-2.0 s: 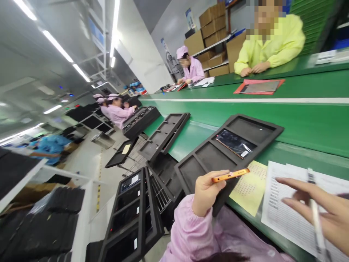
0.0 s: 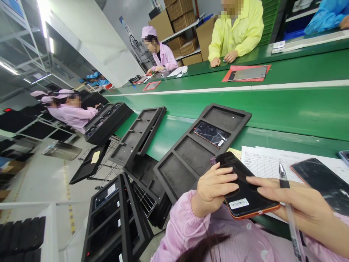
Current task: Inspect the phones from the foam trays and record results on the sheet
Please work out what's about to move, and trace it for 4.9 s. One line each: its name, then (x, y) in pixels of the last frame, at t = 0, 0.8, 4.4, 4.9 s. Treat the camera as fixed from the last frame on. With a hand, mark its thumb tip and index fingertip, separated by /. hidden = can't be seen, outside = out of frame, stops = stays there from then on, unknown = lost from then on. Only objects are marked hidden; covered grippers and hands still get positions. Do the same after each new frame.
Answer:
orange-edged phone: (244, 186) (179, 161) (191, 156) (191, 156)
orange-edged phone: (323, 184) (338, 190) (294, 150) (294, 150)
clear pen with black grip: (290, 211) outside outside outside
left hand: (229, 191)/(243, 188) (179, 166)/(190, 161) unknown
right hand: (265, 200)/(254, 198) (339, 187)/(347, 185) (320, 181)/(337, 203) (346, 179)/outside

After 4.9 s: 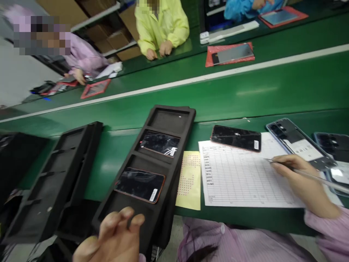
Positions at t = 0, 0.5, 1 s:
black foam tray: (150, 163) (157, 163) (161, 158)

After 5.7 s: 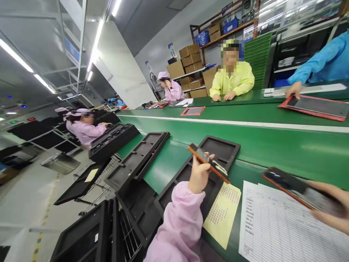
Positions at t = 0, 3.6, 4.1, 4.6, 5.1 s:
blue phone with exposed back: hidden hidden outside (276, 242) (273, 236)
orange phone with exposed back and yellow tape: (209, 163) hidden (198, 184) stops

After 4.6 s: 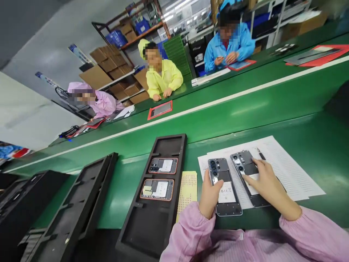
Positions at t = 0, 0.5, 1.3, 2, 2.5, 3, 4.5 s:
blue phone with exposed back: (224, 186) (224, 183) (223, 183) (223, 183) (223, 182) (222, 181) (242, 191)
blue phone with exposed back: (253, 177) (249, 178) (246, 177) (246, 177) (246, 178) (248, 180) (240, 185)
left hand: (223, 180)/(214, 166) (215, 183)/(214, 174) (224, 210)/(229, 201) (218, 205)/(219, 190) (211, 185)/(212, 185) (209, 175)/(207, 171) (234, 190)/(228, 179)
right hand: (242, 172)/(248, 160) (255, 173)/(252, 165) (259, 197)/(251, 183) (272, 197)/(267, 194) (249, 177)/(248, 175) (243, 165)/(252, 167) (235, 178)/(234, 176)

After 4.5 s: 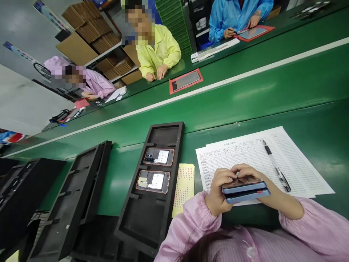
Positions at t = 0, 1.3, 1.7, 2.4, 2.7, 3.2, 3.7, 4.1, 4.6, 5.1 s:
blue phone with exposed back: (246, 196) (242, 190) (236, 182) (253, 199) (256, 207) (257, 213) (257, 211) (261, 212) (269, 215) (250, 216)
blue phone with exposed back: (244, 188) (248, 189) (244, 182) (249, 190) (251, 195) (251, 199) (252, 198) (254, 198) (260, 200) (243, 200)
left hand: (240, 199)/(231, 182) (265, 231)/(239, 168) (258, 209)/(244, 165) (244, 204)/(241, 187) (244, 208)/(245, 193) (241, 210)/(247, 193) (247, 212)/(247, 195) (250, 213)/(252, 195) (254, 212)/(260, 195) (237, 219)/(240, 200)
right hand: (240, 183)/(239, 180) (231, 161)/(226, 143) (244, 193)/(221, 188) (247, 191)/(245, 189) (249, 194)/(246, 192) (246, 190)/(244, 193) (249, 195)/(246, 193) (253, 196)/(250, 194) (258, 192)/(256, 194) (243, 204)/(240, 199)

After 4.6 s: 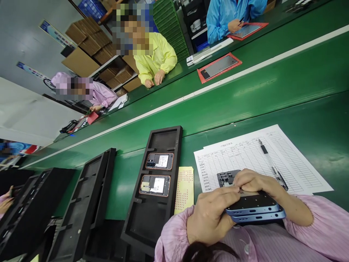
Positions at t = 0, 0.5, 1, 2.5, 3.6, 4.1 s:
blue phone with exposed back: (256, 215) (237, 220) (216, 237) (153, 222) (149, 231) (151, 231)
blue phone with exposed back: (251, 201) (232, 205) (210, 221) (150, 220) (147, 227) (149, 227)
left hand: (241, 214)/(246, 197) (225, 221)/(226, 202) (203, 234)/(206, 218) (148, 230)/(151, 220) (152, 229)/(160, 216) (153, 232)/(161, 217)
right hand: (244, 194)/(243, 196) (229, 206)/(227, 201) (206, 225)/(203, 217) (180, 176)/(183, 176) (140, 225)/(154, 232) (147, 225)/(153, 232)

